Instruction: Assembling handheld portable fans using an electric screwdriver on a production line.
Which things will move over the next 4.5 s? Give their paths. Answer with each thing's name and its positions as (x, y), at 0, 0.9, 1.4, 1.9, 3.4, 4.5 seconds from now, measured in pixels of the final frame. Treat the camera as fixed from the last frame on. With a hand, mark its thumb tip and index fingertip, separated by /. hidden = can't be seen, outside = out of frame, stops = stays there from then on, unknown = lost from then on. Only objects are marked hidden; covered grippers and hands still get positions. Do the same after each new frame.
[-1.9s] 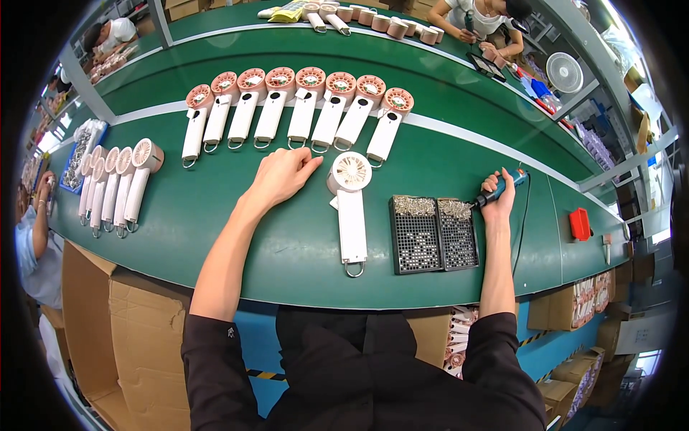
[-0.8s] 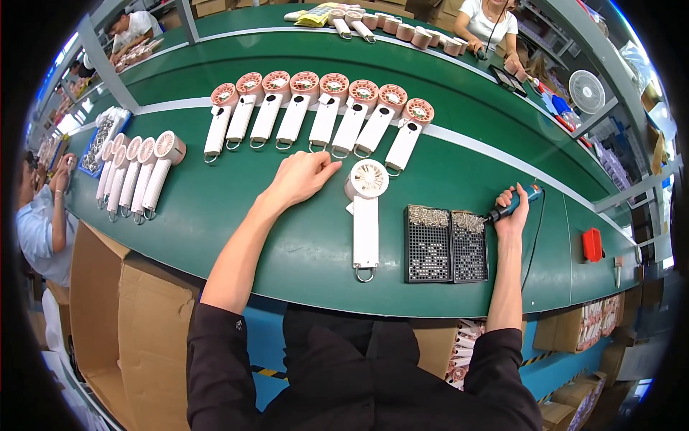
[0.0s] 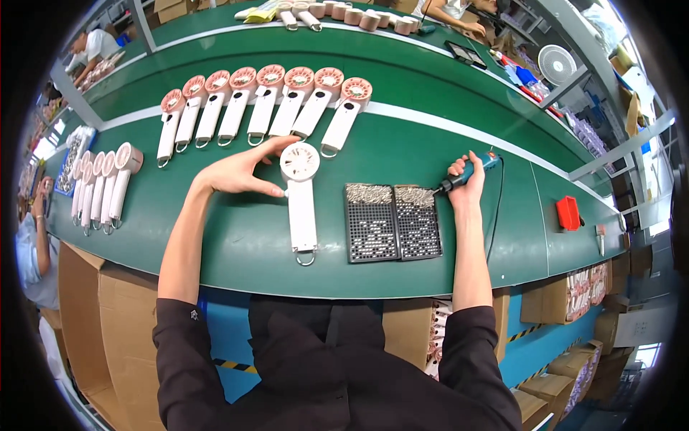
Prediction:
teal electric screwdriver: (468, 173) (467, 175) (470, 177) (479, 184) (461, 161) (478, 194)
white and pink handheld fan: (300, 197) (315, 132) (367, 143) (380, 134) (358, 122) (358, 122)
left hand: (281, 195)/(298, 138) (336, 105)/(327, 77) (407, 123)/(398, 100) (402, 136)/(399, 97) (259, 287)/(273, 283) (87, 223)/(56, 117)
right hand: (473, 152)/(468, 159) (470, 155)/(465, 161) (474, 160)/(469, 166) (478, 162)/(475, 168) (472, 145)/(466, 139) (490, 174)/(483, 176)

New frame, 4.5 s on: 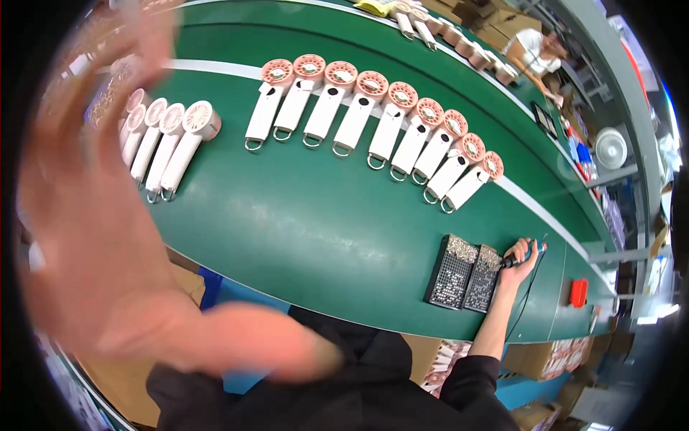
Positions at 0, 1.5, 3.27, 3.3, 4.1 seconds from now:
teal electric screwdriver: (523, 255) hidden (564, 258) (566, 259) (523, 265)
white and pink handheld fan: (187, 147) (187, 147) (263, 222) (271, 223) (399, 247)
white and pink handheld fan: (167, 145) (167, 145) (231, 217) (238, 215) (267, 222)
right hand: (537, 242)/(531, 242) (513, 223)/(512, 233) (557, 242)/(557, 240) (563, 242)/(564, 239) (531, 256)/(529, 236)

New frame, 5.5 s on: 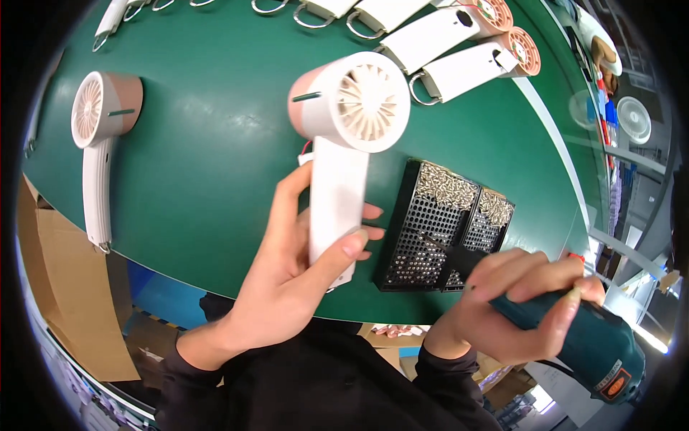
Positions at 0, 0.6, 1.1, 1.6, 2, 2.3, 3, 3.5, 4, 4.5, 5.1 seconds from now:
teal electric screwdriver: (554, 323) (475, 387) (451, 387) (552, 324) (550, 316) (550, 317) (543, 380) (488, 409) (537, 383) (547, 327) (539, 330)
white and pink handheld fan: (342, 162) (357, 164) (362, 164) (306, 208) (316, 232) (313, 233) (350, 247) (363, 250) (348, 247) (322, 239) (325, 239)
left hand: (356, 237)/(333, 165) (366, 236)/(364, 190) (357, 234)/(357, 189) (282, 258)/(255, 203) (267, 274)/(274, 212) (267, 277)/(315, 234) (290, 290)/(357, 260) (294, 290)/(359, 259) (282, 285)/(350, 254) (276, 280)/(333, 246) (274, 278)/(335, 246)
right hand: (577, 315)/(590, 277) outside/(564, 385) outside/(504, 409) (573, 314)/(592, 284) (568, 302)/(581, 278) (568, 304)/(581, 280) (583, 415)/(611, 364) outside/(532, 385) (559, 420)/(597, 378) (556, 315)/(569, 292) (554, 316)/(567, 295)

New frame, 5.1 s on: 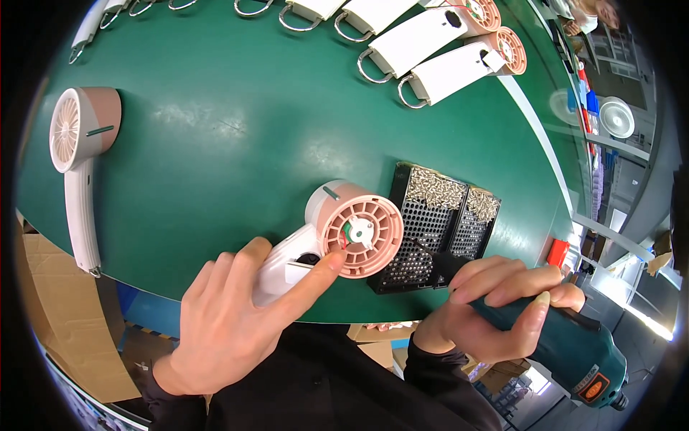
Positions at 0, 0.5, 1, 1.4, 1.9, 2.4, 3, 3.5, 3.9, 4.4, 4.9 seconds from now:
teal electric screwdriver: (535, 325) (536, 365) (546, 319) (545, 327) (545, 334) (547, 321) (548, 331) (546, 327) (521, 402) outside outside
white and pink handheld fan: (318, 246) (332, 272) (324, 266) (322, 267) (316, 274) (323, 268) (320, 269) (321, 269) (332, 283) (342, 278) (327, 276)
left hand: (270, 290)/(332, 255) (277, 313)/(339, 284) (270, 305)/(334, 278) (267, 309)/(331, 279) (267, 311)/(327, 285) (270, 308)/(334, 281) (269, 307)/(334, 281) (269, 309)/(333, 282) (282, 318)/(339, 292) (291, 315)/(346, 287) (287, 322)/(340, 294)
right hand: (549, 312)/(559, 291) (572, 390)/(593, 350) (562, 299)/(569, 277) (561, 305)/(573, 284) (566, 311)/(576, 287) (558, 290)/(563, 273) (566, 306)/(576, 288) (568, 303)/(575, 284) outside/(587, 398) outside/(557, 411) (406, 408)/(477, 376)

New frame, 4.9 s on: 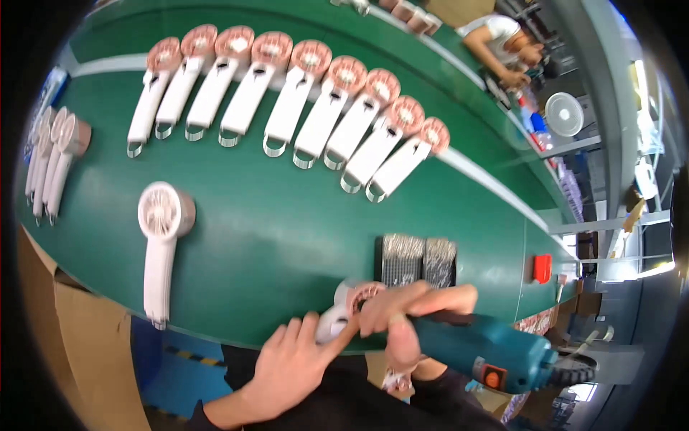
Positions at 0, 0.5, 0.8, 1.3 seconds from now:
teal electric screwdriver: (479, 347) (509, 295) (502, 288) (501, 298)
right hand: (398, 330)/(430, 309) (502, 271)/(512, 264) (494, 270)/(503, 261) (514, 284)/(517, 268)

